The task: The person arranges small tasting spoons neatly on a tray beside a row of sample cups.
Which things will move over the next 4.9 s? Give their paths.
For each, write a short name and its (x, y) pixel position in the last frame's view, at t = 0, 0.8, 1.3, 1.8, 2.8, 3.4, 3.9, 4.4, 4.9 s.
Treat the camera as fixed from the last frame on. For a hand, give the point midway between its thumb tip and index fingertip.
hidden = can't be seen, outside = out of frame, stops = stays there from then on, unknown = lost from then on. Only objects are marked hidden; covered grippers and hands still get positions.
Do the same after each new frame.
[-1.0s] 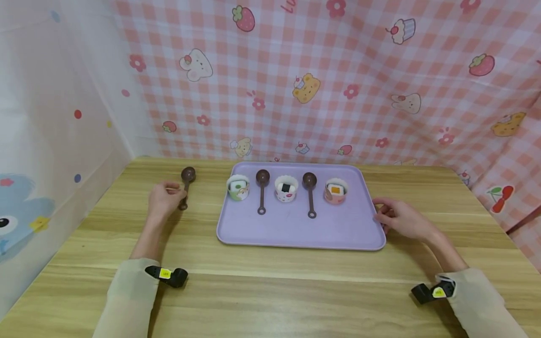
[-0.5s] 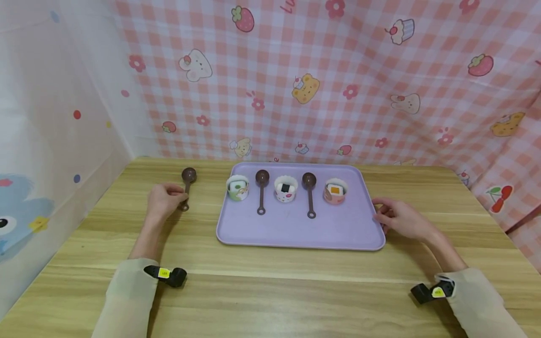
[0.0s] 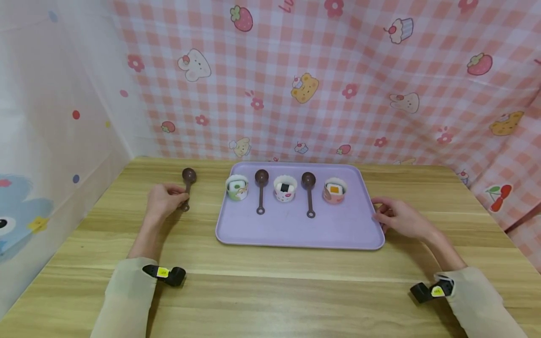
brown plastic tasting spoon: (188, 187) (190, 183) (195, 173) (204, 166) (226, 158) (238, 157) (252, 155) (268, 155) (284, 157)
left hand: (189, 192) (191, 187) (196, 180) (206, 174) (225, 168) (237, 167) (250, 165) (266, 166) (281, 168)

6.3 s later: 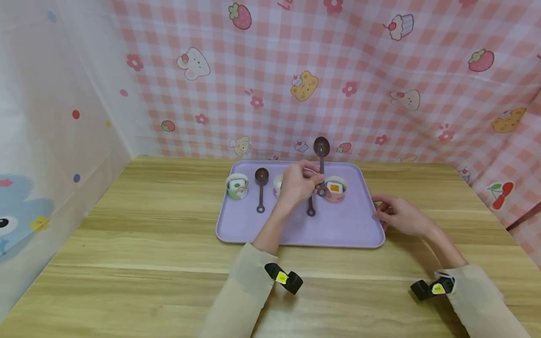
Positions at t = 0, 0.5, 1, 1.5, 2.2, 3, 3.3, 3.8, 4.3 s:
brown plastic tasting spoon: (322, 163) (335, 168) (342, 174) (350, 178) (358, 186) (360, 194) stops
left hand: (319, 174) (331, 178) (340, 181) (347, 184) (354, 192) (356, 199) stops

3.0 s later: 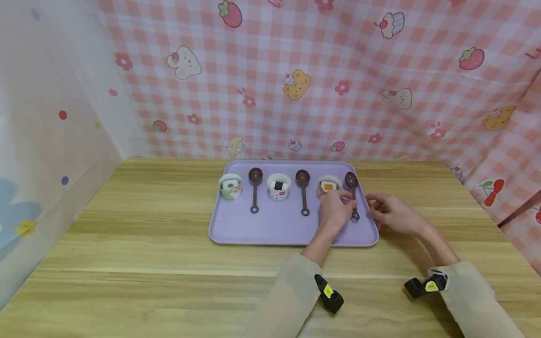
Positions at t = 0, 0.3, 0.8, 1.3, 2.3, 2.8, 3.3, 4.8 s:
left hand: (350, 198) (350, 197) (350, 198) (349, 199) (352, 195) (360, 194) (353, 189) (311, 177)
right hand: (360, 204) (359, 203) (360, 204) (360, 204) (359, 204) (359, 204) (360, 203) (357, 188)

